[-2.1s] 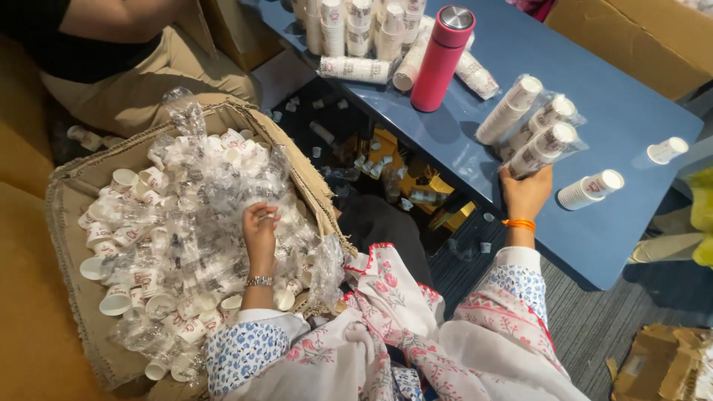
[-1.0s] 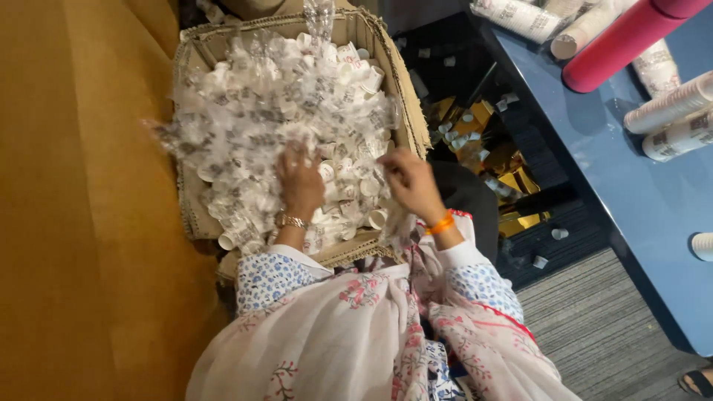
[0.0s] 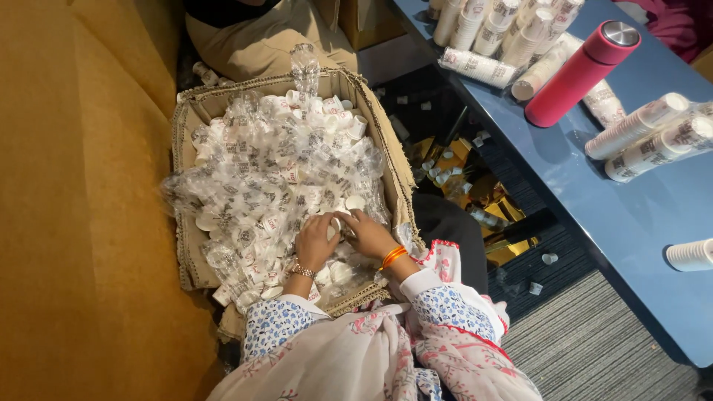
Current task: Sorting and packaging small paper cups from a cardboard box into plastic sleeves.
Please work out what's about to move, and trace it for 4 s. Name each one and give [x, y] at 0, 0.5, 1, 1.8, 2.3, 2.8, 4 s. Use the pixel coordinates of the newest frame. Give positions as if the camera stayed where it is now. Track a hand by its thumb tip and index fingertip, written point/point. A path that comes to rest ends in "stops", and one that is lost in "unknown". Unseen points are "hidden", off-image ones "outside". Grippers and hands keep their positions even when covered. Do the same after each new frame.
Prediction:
left hand: [338, 236]/[332, 218] [336, 236]/[325, 218] [331, 223]/[327, 218] [327, 231]/[323, 221] [326, 242]/[326, 232] [333, 250]/[321, 230] [338, 240]/[340, 216]
right hand: [348, 240]/[339, 215] [353, 247]/[347, 226] [350, 242]/[349, 219] [347, 241]/[348, 219] [352, 246]/[346, 228] [353, 247]/[347, 227] [343, 243]/[341, 211]

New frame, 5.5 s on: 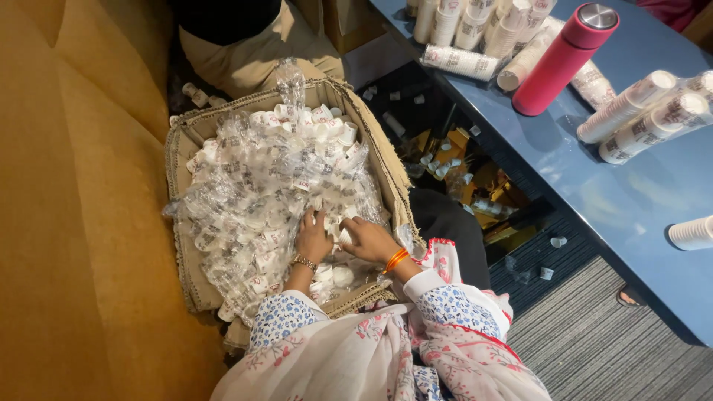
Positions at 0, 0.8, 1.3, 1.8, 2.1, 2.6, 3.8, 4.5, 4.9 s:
bunch of clear printed plastic sleeves: [262, 184] [262, 184] [262, 184] [240, 195] [241, 191] [247, 183] stops
left hand: [331, 236]/[328, 212] [335, 232]/[331, 221] [332, 232]/[327, 229] [315, 174]/[314, 160] [350, 137]/[356, 121] [352, 135]/[344, 125] [336, 232]/[333, 226] [337, 139]/[337, 131] [341, 136]/[339, 138]
right hand: [342, 247]/[343, 228] [349, 241]/[348, 217] [343, 255]/[329, 226] [345, 244]/[346, 223] [348, 245]/[349, 221] [350, 244]/[350, 224] [343, 254]/[332, 210] [346, 249]/[338, 212] [343, 249]/[344, 227]

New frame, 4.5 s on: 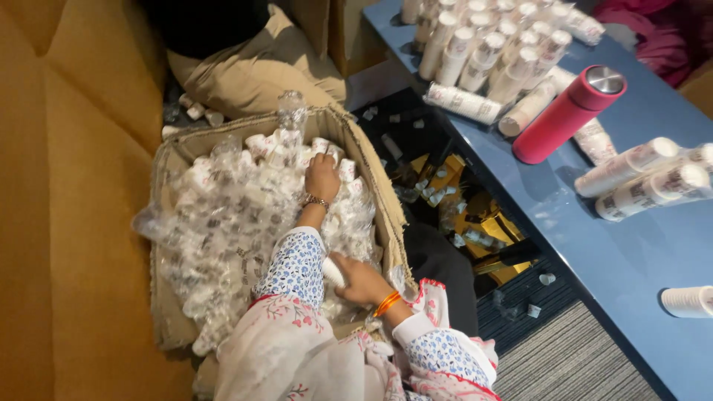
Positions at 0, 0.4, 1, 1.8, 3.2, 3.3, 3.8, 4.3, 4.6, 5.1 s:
unwrapped stack of white paper cups: [334, 273] [340, 274] [334, 264] [326, 266] [330, 277] [332, 276] [332, 272] [418, 254] [593, 232] [615, 220]
left hand: [334, 170]/[335, 162] [338, 165]/[336, 165] [331, 167]/[325, 145] [320, 256]/[311, 234] [300, 251]/[289, 229] [301, 250]/[299, 236] [304, 251]/[316, 251] [315, 255]/[325, 258] [314, 256]/[321, 258] [303, 254]/[301, 247]
right hand: [337, 290]/[331, 250] [333, 289]/[336, 265] [336, 284]/[327, 244] [329, 289]/[327, 243] [325, 283]/[323, 246] [325, 282]/[323, 245] [328, 284]/[324, 252] [392, 259]/[398, 234] [559, 226]/[582, 225] [567, 246]/[577, 254]

